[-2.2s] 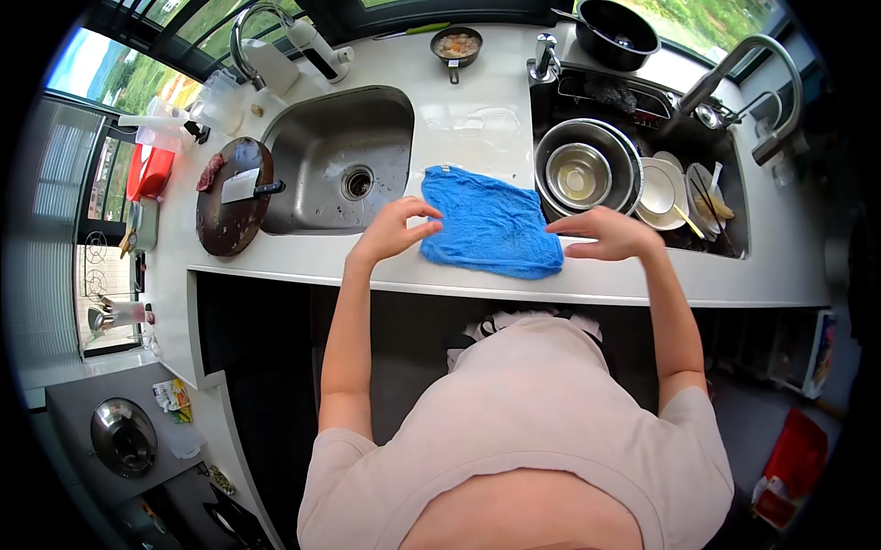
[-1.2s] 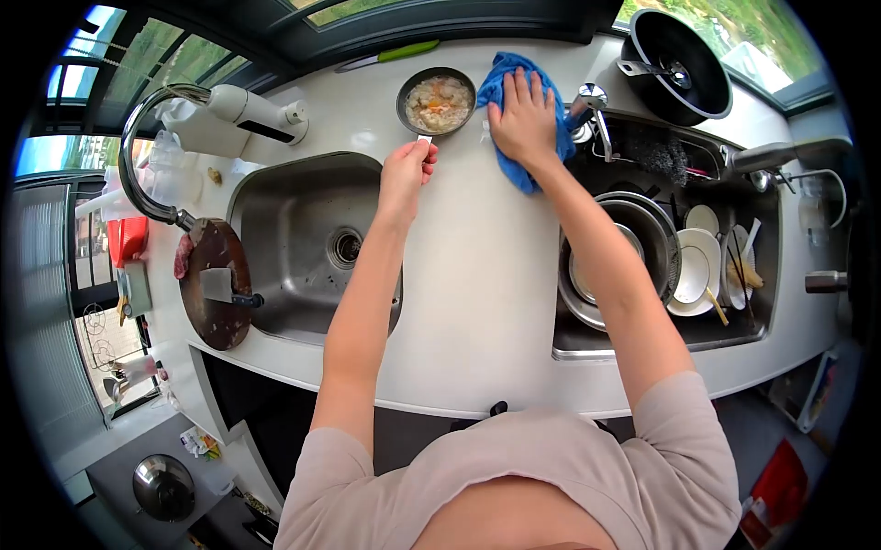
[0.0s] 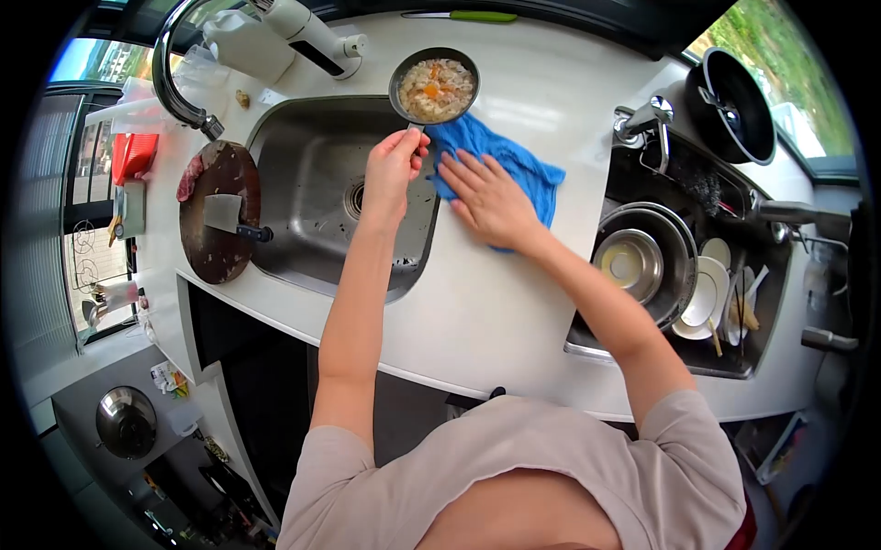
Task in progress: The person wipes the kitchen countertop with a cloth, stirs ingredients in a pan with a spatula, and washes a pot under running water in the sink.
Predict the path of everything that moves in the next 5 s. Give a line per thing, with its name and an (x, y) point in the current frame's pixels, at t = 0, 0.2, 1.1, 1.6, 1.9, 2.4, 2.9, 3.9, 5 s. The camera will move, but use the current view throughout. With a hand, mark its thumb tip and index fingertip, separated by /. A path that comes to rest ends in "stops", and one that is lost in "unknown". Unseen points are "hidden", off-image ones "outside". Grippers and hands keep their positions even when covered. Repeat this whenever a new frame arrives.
blue cleaning cloth: (498, 176) (482, 276) (306, 327) (205, 285) (192, 264) (178, 178) (156, 230) (178, 351) (200, 384)
small pan of chopped food: (435, 88) (480, 79) (495, 88) (495, 88) (495, 88) hidden hidden hidden hidden
left hand: (416, 131)/(426, 142) (462, 114)/(473, 127) (306, 239)/(318, 231) (186, 318)/(191, 312) (173, 316)/(177, 311) (146, 283)/(150, 278) (153, 321)/(156, 317) (173, 374)/(175, 370) (190, 436)/(195, 434)
right hand: (455, 202)/(447, 165) (457, 326)/(445, 291) (303, 345)/(283, 332) (199, 296)/(186, 285) (176, 265)/(170, 251) (161, 180)/(160, 171) (151, 244)/(147, 234) (168, 347)/(173, 344) (204, 391)/(196, 383)

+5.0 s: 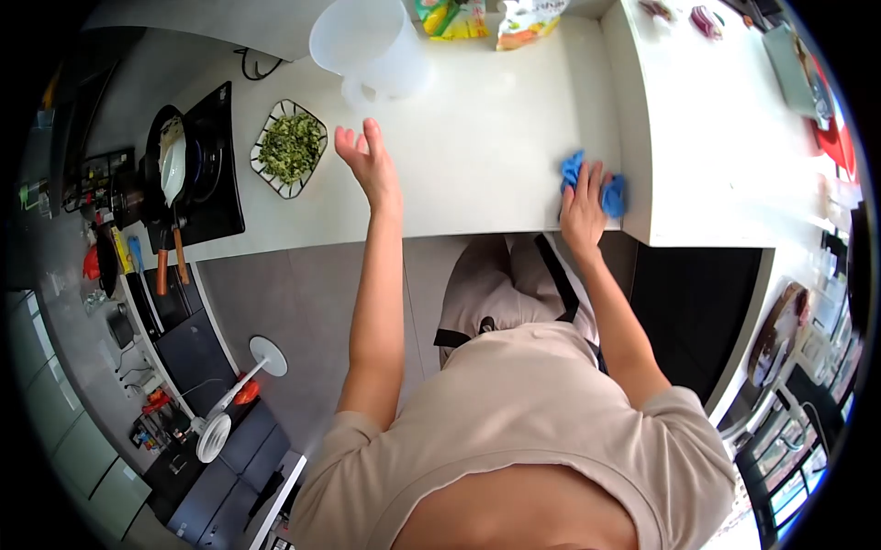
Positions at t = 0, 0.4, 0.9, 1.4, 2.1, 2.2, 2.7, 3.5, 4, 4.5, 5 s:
blue cleaning cloth: (593, 187) (432, 172) (399, 43) (510, 172) (410, 149) (381, 124) (302, 62) (327, 70) (316, 120) (356, 199) (247, 133)
translucent plastic jug: (370, 49) (369, 44) (299, 101) (351, 53) (402, 36) stops
square dish of chopped greens: (289, 148) (289, 148) (289, 148) (289, 148) (289, 148) (289, 148) (283, 154) (270, 200) (269, 194) (326, 118) (333, 108)
left hand: (359, 126)/(357, 127) (334, 90)/(352, 83) (262, 168)/(277, 145) (327, 102)/(345, 100) (313, 181)/(308, 183) (298, 199)/(296, 199) (281, 197)/(281, 188) (275, 243)/(274, 236) (272, 239)/(273, 230) (320, 163)/(318, 157) (246, 191)/(242, 185)
right hand: (570, 189)/(586, 164) (426, 209)/(402, 196) (365, 65)/(358, 47) (496, 213)/(480, 190) (402, 185)/(388, 164) (371, 157)/(358, 136) (301, 86)/(287, 79) (317, 84)/(314, 65) (324, 146)/(306, 140) (358, 240)/(341, 229) (243, 154)/(236, 143)

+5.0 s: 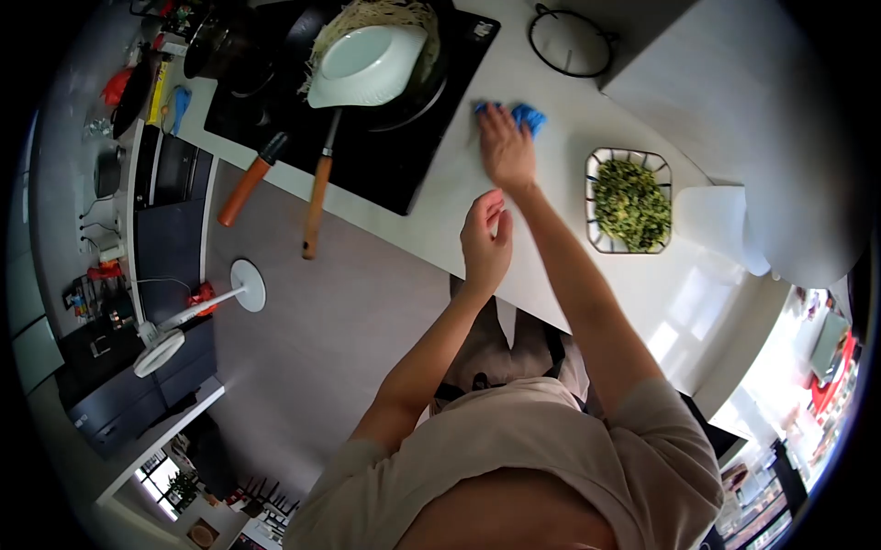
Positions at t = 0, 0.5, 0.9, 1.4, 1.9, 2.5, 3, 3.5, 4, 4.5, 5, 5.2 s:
blue cleaning cloth: (512, 120) (483, 154) (506, 202) (485, 73) (499, 57) (426, 193) (404, 165) (292, 147) (257, 132) (246, 146) (288, 110) (273, 100)
left hand: (506, 211)/(499, 195) (399, 245)/(399, 235) (400, 257)/(400, 247) (406, 252)/(405, 244) (394, 257)/(394, 248) (347, 265)/(351, 255) (264, 258)/(268, 250) (228, 170)/(241, 169) (199, 123)/(206, 117) (190, 127)/(198, 124) (198, 106)/(205, 99) (223, 106)/(226, 87)
right hand: (487, 137)/(483, 114) (437, 172)/(441, 146) (487, 227)/(475, 204) (450, 98)/(449, 72) (459, 79)/(453, 56) (397, 220)/(382, 200) (345, 193)/(335, 168) (243, 165)/(235, 152) (222, 142)/(233, 130) (208, 152)/(218, 144) (217, 131)/(224, 117) (166, 173)/(168, 158)

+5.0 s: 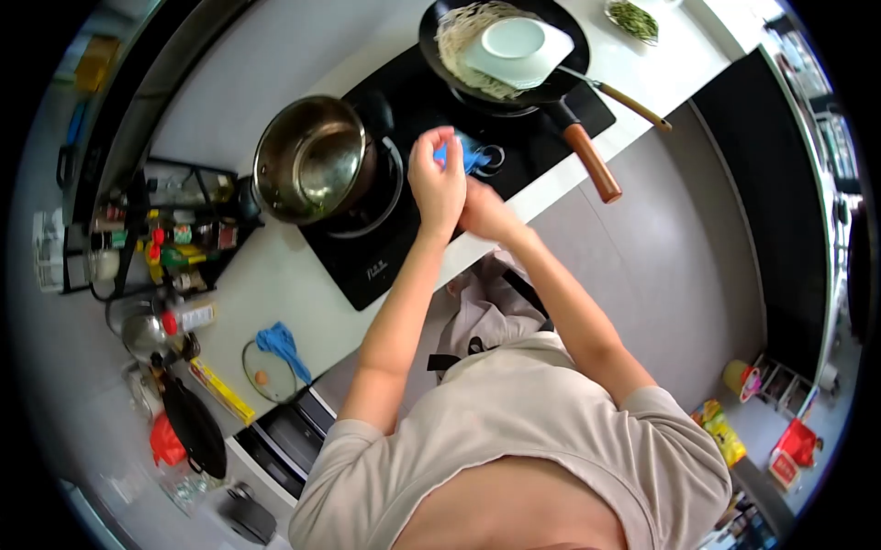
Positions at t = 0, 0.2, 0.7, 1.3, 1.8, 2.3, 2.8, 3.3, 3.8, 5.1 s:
blue cleaning cloth: (467, 155) (435, 173) stops
white square dish with striped rim: (518, 51) (518, 51) (525, 41) outside (635, 30) (617, 51) stops
metal spatula with wooden handle: (606, 91) (606, 91) (608, 80) (670, 19) (703, 62) (690, 74) (674, 51) (575, 39) (629, 31) (557, 28)
left hand: (456, 140)/(450, 135) (525, 83)/(514, 65) (554, 72)/(538, 48) outside (634, 39)/(630, 36) (612, 66)/(606, 65) (643, 111)/(628, 86) (586, 142)/(591, 145) stops
right hand: (451, 207)/(442, 188) (529, 212)/(513, 192) (648, 106)/(642, 100) (711, 66)/(706, 58) (733, 94)/(728, 89) (716, 104)/(710, 97) (721, 65)/(700, 47) (623, 69)/(601, 44) (686, 46)/(653, 31) (608, 37)/(580, 27)

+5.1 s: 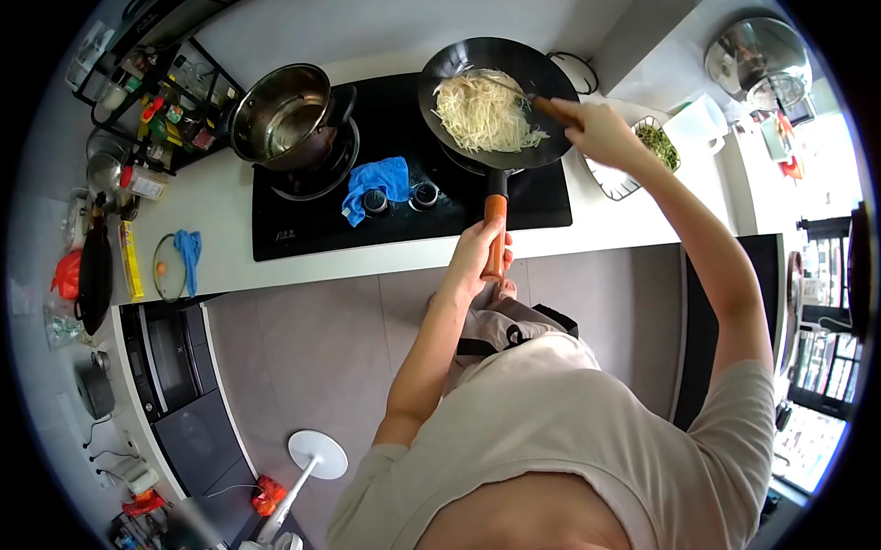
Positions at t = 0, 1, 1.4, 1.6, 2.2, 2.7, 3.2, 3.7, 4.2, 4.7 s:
metal spatula with wooden handle: (535, 102) (579, 136) (565, 151) (606, 178) (560, 148) (614, 180) (576, 183) (568, 169) (583, 161) (592, 146)
black wok with shredded food: (498, 103) (506, 104) (509, 106) (509, 105) (513, 105) stops
right hand: (575, 127)/(553, 107) (608, 177)/(594, 142) (598, 197)/(584, 161) (648, 230)/(629, 186) (586, 190)/(569, 157) (654, 223)/(630, 183) (610, 226)/(599, 196) (601, 213)/(584, 177) (611, 205)/(596, 169) (617, 184)/(615, 157)

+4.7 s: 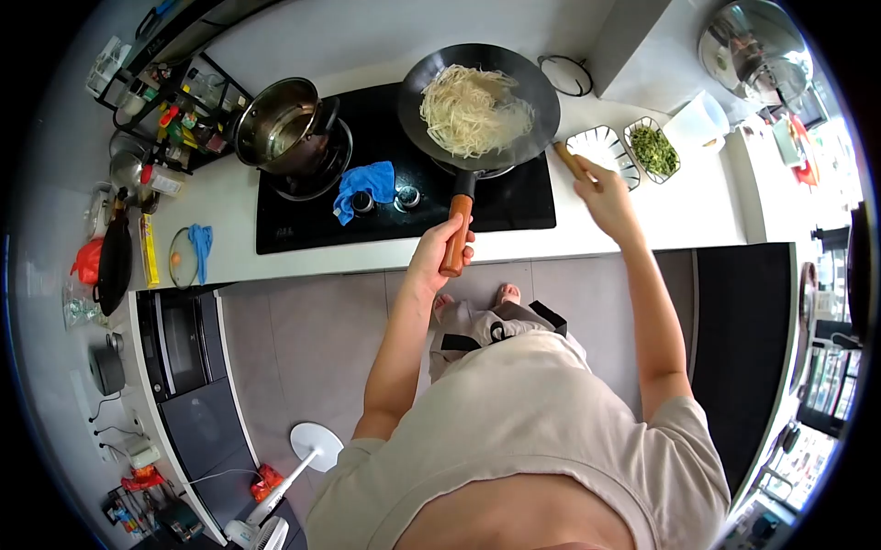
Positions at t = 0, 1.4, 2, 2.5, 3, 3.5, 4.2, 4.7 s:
metal spatula with wooden handle: (553, 143) (598, 184) (528, 133) (557, 160) (582, 121) (531, 145) (557, 137) (539, 149)
left hand: (456, 215)/(471, 220) (535, 263)/(571, 243) (501, 275)/(502, 271) (465, 224)/(471, 227) stops
right hand: (581, 181)/(580, 153) (643, 236)/(634, 201) (550, 172)/(544, 138) (603, 203)/(574, 164) (607, 148)/(599, 136) (588, 173)/(548, 147) (598, 174)/(570, 139) (567, 189)/(557, 158)

